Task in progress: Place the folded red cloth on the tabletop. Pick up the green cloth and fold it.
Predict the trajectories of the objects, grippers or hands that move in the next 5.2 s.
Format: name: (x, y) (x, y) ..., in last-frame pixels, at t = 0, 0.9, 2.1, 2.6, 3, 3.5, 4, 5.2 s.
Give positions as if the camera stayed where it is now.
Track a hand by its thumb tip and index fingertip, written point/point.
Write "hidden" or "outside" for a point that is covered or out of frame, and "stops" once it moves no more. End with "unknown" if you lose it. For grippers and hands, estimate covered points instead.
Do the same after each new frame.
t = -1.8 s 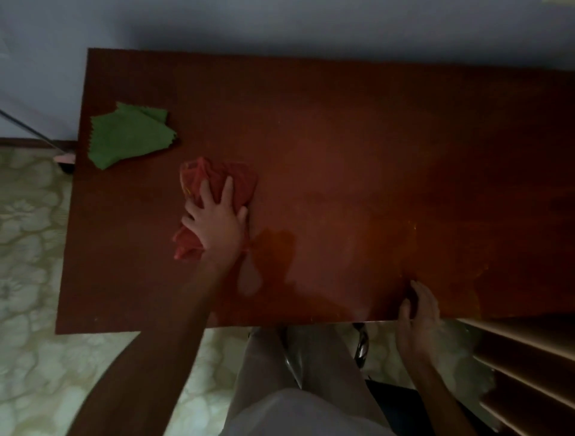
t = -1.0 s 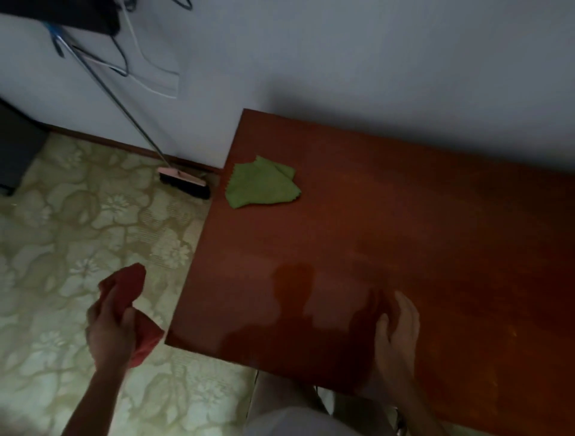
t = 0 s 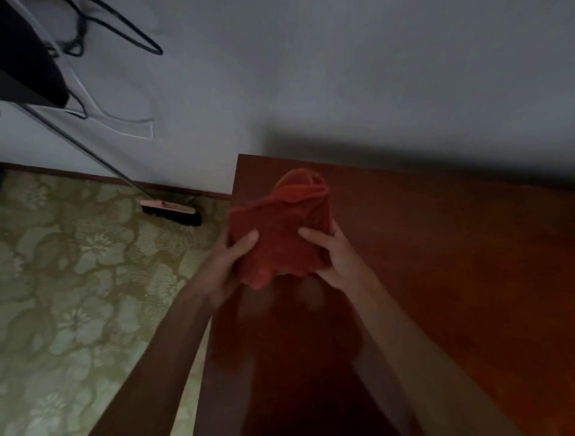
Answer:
red cloth: (281, 231) (286, 190) stops
green cloth: (276, 251) (276, 251) outside outside outside outside outside outside
left hand: (262, 228)/(259, 218) (261, 211)/(253, 189) outside outside outside outside outside outside
right hand: (297, 233)/(294, 208) (361, 228)/(377, 209) outside outside outside outside outside outside

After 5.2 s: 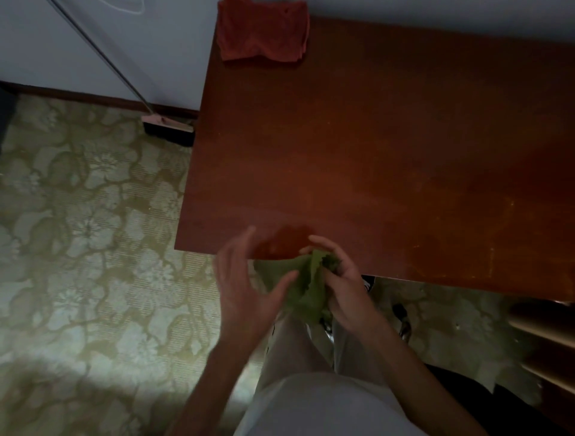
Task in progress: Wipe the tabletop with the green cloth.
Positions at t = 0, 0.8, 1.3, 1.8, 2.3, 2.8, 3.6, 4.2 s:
green cloth: (301, 283) (216, 223) (356, 243) (273, 226) (355, 232) (440, 239) (402, 175) (357, 184)
left hand: (291, 270)/(255, 227) (223, 211)/(207, 198) (366, 235)/(360, 207) (297, 220)/(273, 201) (373, 234)/(365, 210) (467, 248)/(461, 218) (425, 172)/(405, 151) (374, 192)/(358, 170)
right hand: (311, 265)/(307, 241) (470, 244)/(486, 228) (469, 244)/(484, 228) (468, 244)/(482, 228) (489, 251)/(493, 232) (571, 254)/outside (573, 254)/outside outside

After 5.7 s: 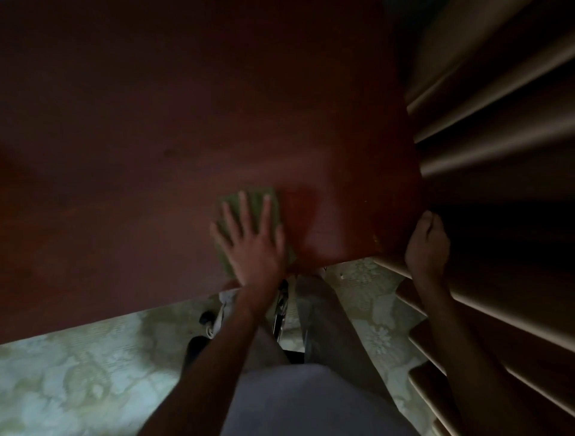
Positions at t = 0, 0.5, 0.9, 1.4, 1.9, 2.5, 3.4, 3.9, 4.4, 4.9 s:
green cloth: (252, 230) (318, 228) (208, 152) (294, 185) (272, 135) (254, 146) (319, 156) (322, 106) outside (167, 125)
left hand: (279, 225)/(266, 198) (337, 238)/(334, 209) (231, 142)/(202, 124) (312, 194)/(310, 163) (307, 135)/(291, 99) (272, 156)/(265, 127) (336, 173)/(335, 138) (345, 120)/(341, 88) outside (192, 139)/(187, 109)
right hand: (428, 214)/(419, 216) (440, 209)/(421, 212) (428, 200)/(410, 202) (427, 158)/(406, 171) (424, 149)/(404, 168) (422, 169)/(403, 176) (398, 74)/(394, 94) (392, 75)/(405, 63) (208, 107)/(208, 80) (203, 105)/(201, 77)

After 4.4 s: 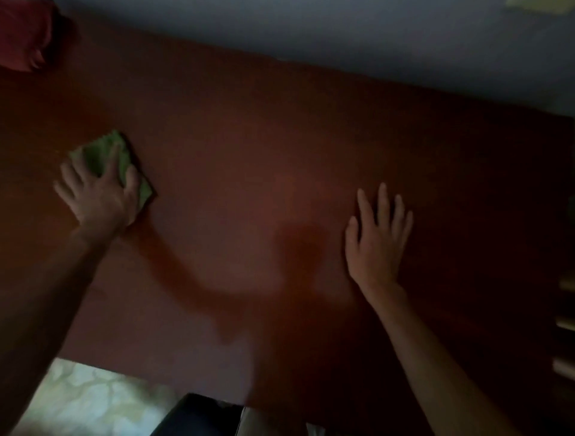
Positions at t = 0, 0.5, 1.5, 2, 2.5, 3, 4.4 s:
green cloth: (110, 174) (306, 214) (170, 206) (33, 147) outside (110, 193) (167, 64)
left hand: (133, 172)/(115, 155) (326, 243)/(333, 210) (191, 230)/(201, 196) (66, 158)/(63, 132) outside (120, 224)/(133, 192) (195, 80)/(190, 52)
right hand: (355, 220)/(364, 194) (353, 219)/(362, 191) (329, 210)/(347, 188) (168, 178)/(178, 152) (169, 175)/(178, 148) (167, 172)/(178, 148) (230, 128)/(242, 105)

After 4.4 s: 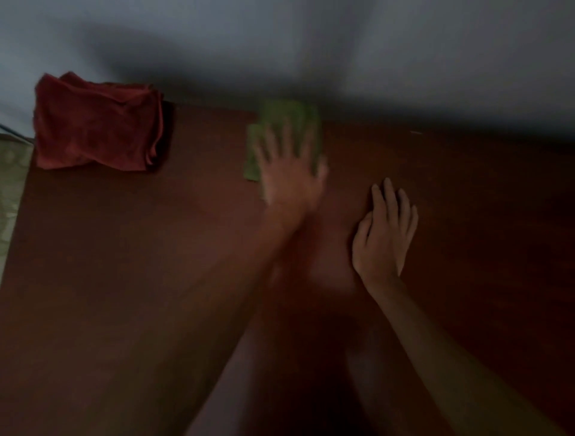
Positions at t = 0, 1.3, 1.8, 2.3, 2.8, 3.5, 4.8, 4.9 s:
green cloth: (284, 144) (470, 180) (328, 234) (424, 179) (467, 181) (393, 307) outside outside
left hand: (319, 160)/(308, 128) (488, 216)/(487, 187) (362, 243)/(342, 216) (451, 204)/(438, 174) (494, 208)/(485, 176) (427, 311)/(399, 285) outside outside
right hand: (371, 214)/(379, 186) outside outside outside outside outside outside outside

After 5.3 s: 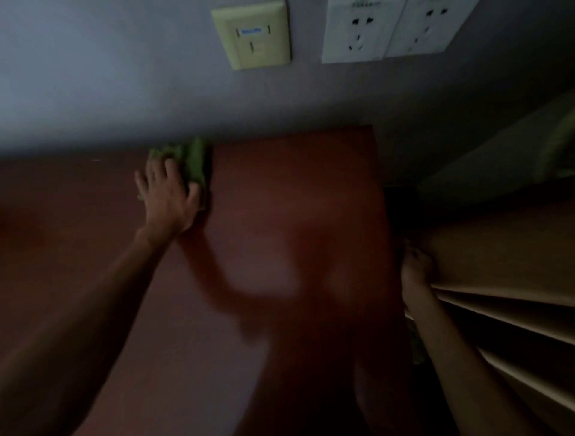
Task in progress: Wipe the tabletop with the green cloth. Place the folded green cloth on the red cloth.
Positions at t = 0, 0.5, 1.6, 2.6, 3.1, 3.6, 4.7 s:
green cloth: (182, 171) (378, 281) (189, 261) (6, 254) outside outside outside
left hand: (196, 185)/(176, 173) (392, 321)/(400, 282) (197, 291)/(198, 256) (40, 270)/(32, 243) unknown
right hand: (405, 242)/(394, 248) (416, 249)/(393, 251) (397, 274)/(393, 275) (179, 271)/(224, 253) (177, 280)/(213, 253) outside outside

